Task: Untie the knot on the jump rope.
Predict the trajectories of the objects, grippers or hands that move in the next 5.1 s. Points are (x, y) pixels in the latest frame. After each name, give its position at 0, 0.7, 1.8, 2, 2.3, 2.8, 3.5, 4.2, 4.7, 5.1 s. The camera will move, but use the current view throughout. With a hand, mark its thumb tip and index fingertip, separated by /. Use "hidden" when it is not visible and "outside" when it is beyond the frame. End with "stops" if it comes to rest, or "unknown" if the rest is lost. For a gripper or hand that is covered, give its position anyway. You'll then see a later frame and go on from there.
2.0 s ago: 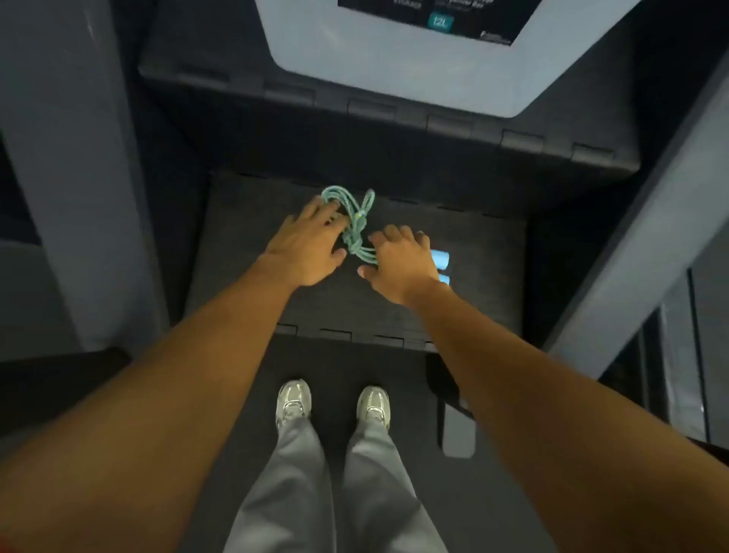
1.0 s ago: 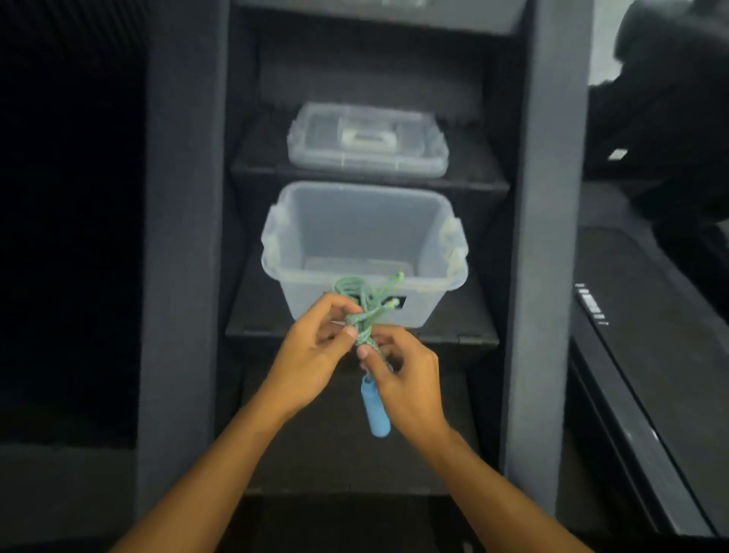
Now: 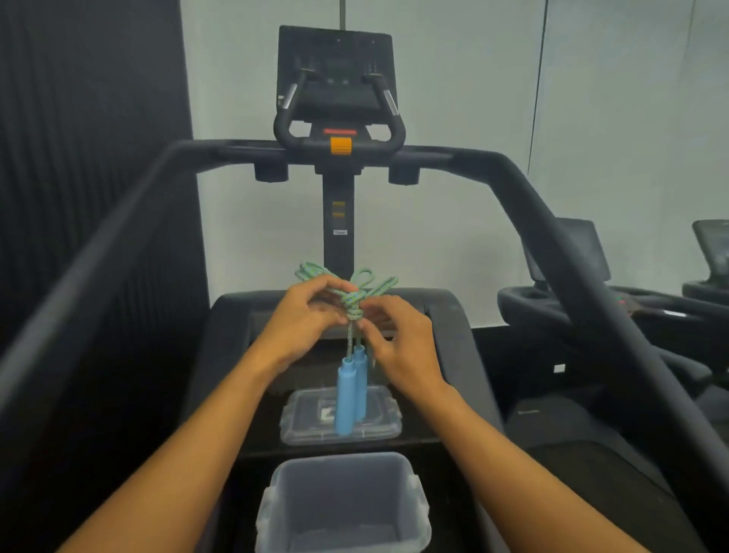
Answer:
green jump rope with blue handles: (353, 336) (359, 326) (352, 336) (357, 341) (349, 336) (355, 337) (356, 334) (356, 332) (357, 310) (358, 332)
left hand: (340, 322)/(354, 295) (358, 298)/(349, 278) (361, 303)/(364, 282) (359, 304)/(363, 285) (356, 290)/(357, 288) (350, 291)/(352, 287) (352, 286)/(353, 282) (353, 283)/(355, 280) (360, 276)/(357, 269) (366, 244)/(358, 288)
right hand: (361, 321)/(361, 307) (364, 297)/(361, 294) (361, 314)/(367, 313) (360, 312)/(369, 313) (364, 313)/(373, 316) (369, 313)/(362, 301) (374, 306)/(369, 301) (381, 316)/(408, 297) (346, 305)/(351, 266) (344, 303)/(353, 289)

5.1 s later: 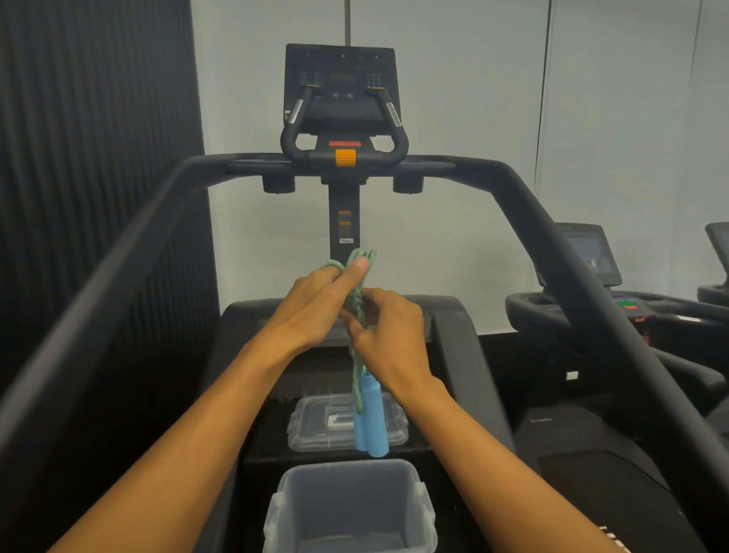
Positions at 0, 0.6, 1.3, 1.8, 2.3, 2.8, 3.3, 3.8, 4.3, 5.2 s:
green jump rope with blue handles: (359, 340) (365, 355) (369, 336) (367, 336) (373, 331) (377, 333) (372, 334) (374, 344) stops
left hand: (364, 255)/(359, 297) (379, 324)/(386, 315) (366, 298)/(362, 286) (362, 294)/(348, 276) (363, 293)/(357, 281) (367, 300)/(362, 286) (356, 303)/(353, 280) (348, 304)/(356, 294) (355, 309)/(362, 298) (350, 302)/(354, 296)
right hand: (346, 311)/(354, 298) (374, 305)/(373, 321) (369, 276)/(360, 275) (367, 297)/(365, 288) (365, 278)/(361, 276) (373, 274)/(369, 274) (367, 269)/(360, 273) (358, 280)/(350, 279) stops

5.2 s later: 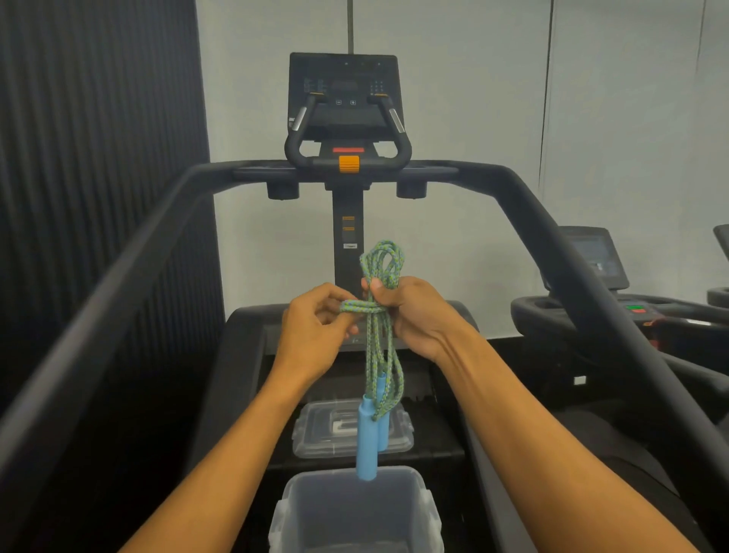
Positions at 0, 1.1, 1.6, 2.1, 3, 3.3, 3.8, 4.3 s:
green jump rope with blue handles: (379, 351) (373, 350) (373, 362) (361, 361) (363, 369) (358, 373) (364, 343) (359, 346)
left hand: (354, 308)/(358, 302) (362, 305)/(345, 303) (369, 316)/(366, 301) (359, 307)/(367, 296) (352, 298)/(359, 298) (345, 288)/(352, 295) (354, 357)/(360, 360) (359, 340)/(375, 358)
right hand: (367, 285)/(357, 286) (361, 289)/(350, 291) (353, 294)/(341, 301) (359, 297)/(346, 298) (346, 338)/(342, 334) (333, 322)/(336, 334) (333, 286)/(332, 297) (336, 294)/(338, 299)

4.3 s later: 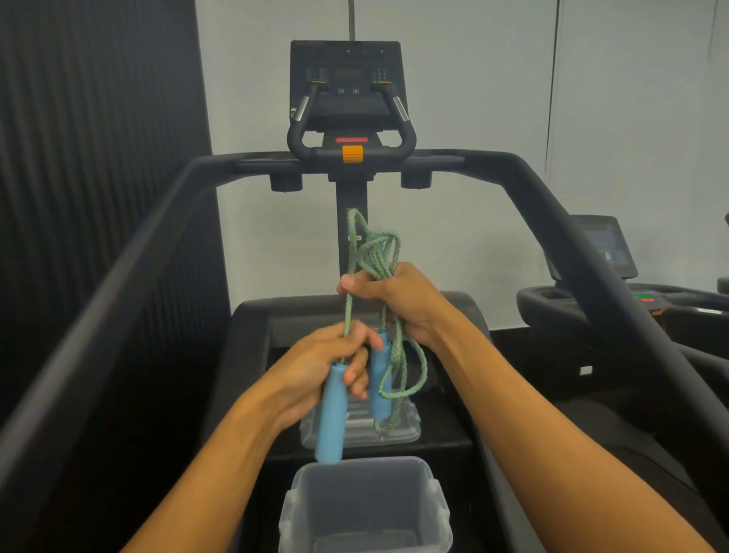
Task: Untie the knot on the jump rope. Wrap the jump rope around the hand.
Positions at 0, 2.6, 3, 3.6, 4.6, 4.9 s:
green jump rope with blue handles: (367, 337) (355, 385) (352, 354) (321, 347) (340, 377) (346, 376)
left hand: (367, 332)/(384, 349) (396, 321)/(435, 345) (375, 321)/(405, 283) (338, 289)/(366, 278) (377, 357)/(402, 350) (389, 365)/(424, 334)
right hand: (343, 285)/(345, 291) (348, 295)/(336, 300) (346, 325)/(336, 320) (343, 364)/(346, 379) (342, 291)/(344, 308) (350, 298)/(356, 309)

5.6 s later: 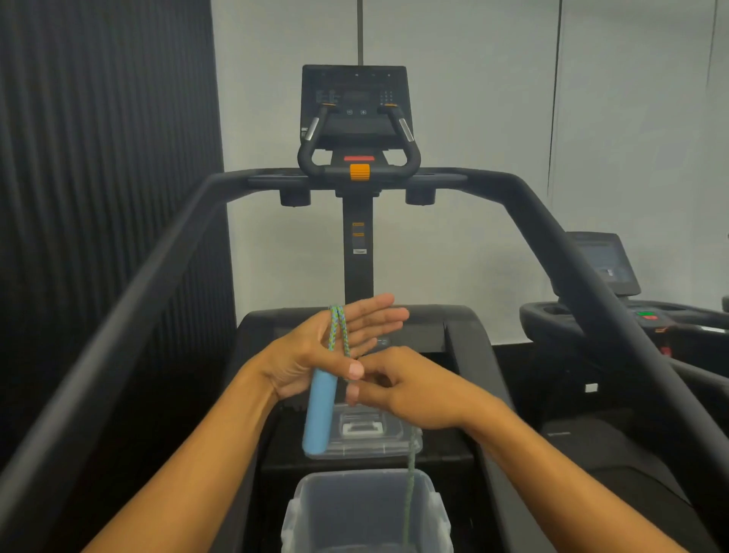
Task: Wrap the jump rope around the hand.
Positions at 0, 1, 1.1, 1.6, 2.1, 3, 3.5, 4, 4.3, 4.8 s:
green jump rope with blue handles: (330, 372) (339, 382) (340, 383) (338, 373) (322, 363) (343, 378) (346, 368) (329, 351) (331, 358) (348, 372)
left hand: (364, 373)/(394, 305) (372, 391)/(411, 349) (378, 381)/(410, 350) (372, 375)/(412, 320) (352, 336)/(380, 312) (319, 278)/(411, 345) (305, 263)/(416, 319) (278, 249)/(386, 296) (289, 260)/(390, 309) (313, 268)/(411, 322)
right hand: (347, 387)/(354, 402) (347, 314)/(352, 325) (348, 317)/(351, 325) (358, 337)/(338, 342) (338, 387)/(354, 406) (351, 313)/(367, 317) (364, 322)/(361, 328) (343, 387)/(344, 409) (346, 387)/(371, 398) (356, 320)/(373, 330)

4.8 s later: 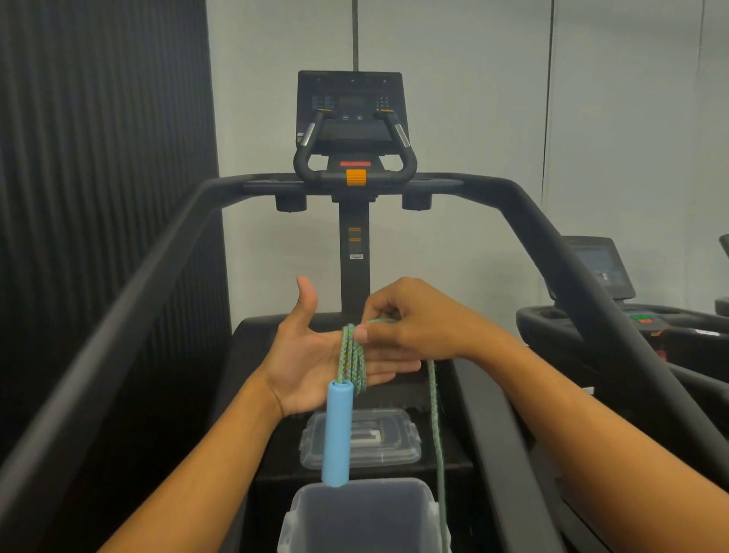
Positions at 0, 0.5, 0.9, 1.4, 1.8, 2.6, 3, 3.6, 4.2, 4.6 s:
green jump rope with blue handles: (346, 383) (343, 371) (346, 367) (335, 357) (340, 365) (343, 379) (340, 369) (339, 350) (342, 375) (341, 383)
left hand: (310, 276)/(411, 331) (308, 261)/(412, 331) (307, 260)/(417, 322) (294, 263)/(392, 297) (307, 272)/(399, 313) (323, 284)/(411, 336) (332, 275)/(413, 320) (296, 257)/(393, 293) (312, 278)/(403, 329) (321, 278)/(412, 348)
right hand: (355, 329)/(372, 340) (356, 303)/(363, 312) (366, 310)/(358, 324) (348, 384)/(341, 408) (348, 381)/(367, 392) (363, 285)/(358, 290) (360, 291)/(357, 301) (350, 371)/(353, 393) (370, 347)/(375, 354) (343, 324)/(366, 316)

